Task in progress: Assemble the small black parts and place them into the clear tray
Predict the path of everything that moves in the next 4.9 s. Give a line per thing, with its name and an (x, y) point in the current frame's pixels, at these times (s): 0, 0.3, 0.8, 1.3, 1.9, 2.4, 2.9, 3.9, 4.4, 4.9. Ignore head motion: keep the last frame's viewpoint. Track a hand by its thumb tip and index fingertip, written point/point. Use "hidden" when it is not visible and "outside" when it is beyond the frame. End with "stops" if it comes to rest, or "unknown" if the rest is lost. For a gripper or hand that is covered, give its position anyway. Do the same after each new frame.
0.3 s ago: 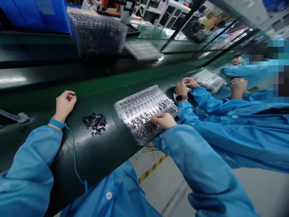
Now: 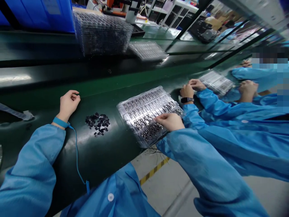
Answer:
small black and silver component: (110, 71) (110, 71) (110, 71) (110, 71) (110, 71) (110, 71) (110, 71) (76, 85) (92, 103) (96, 106)
tiny black plastic part: hidden hidden (97, 113) (99, 107) (103, 102) (103, 102) (101, 101) (99, 102) stops
left hand: (78, 97)/(79, 94) (78, 97)/(79, 94) (79, 97)/(80, 94) (80, 97)/(81, 94) (81, 97)/(81, 94) (82, 97)/(81, 94) (87, 84)/(86, 83) (84, 82)/(83, 82) (97, 105)/(95, 103) (96, 107)/(98, 106)
right hand: (156, 118)/(158, 121) (145, 124)/(146, 124) (98, 112)/(98, 112) (100, 106)/(100, 107) (105, 101)/(103, 102) (104, 101)/(103, 101) (103, 101)/(100, 101) (102, 103)/(98, 102) (100, 102)/(100, 100) (99, 104)/(100, 101)

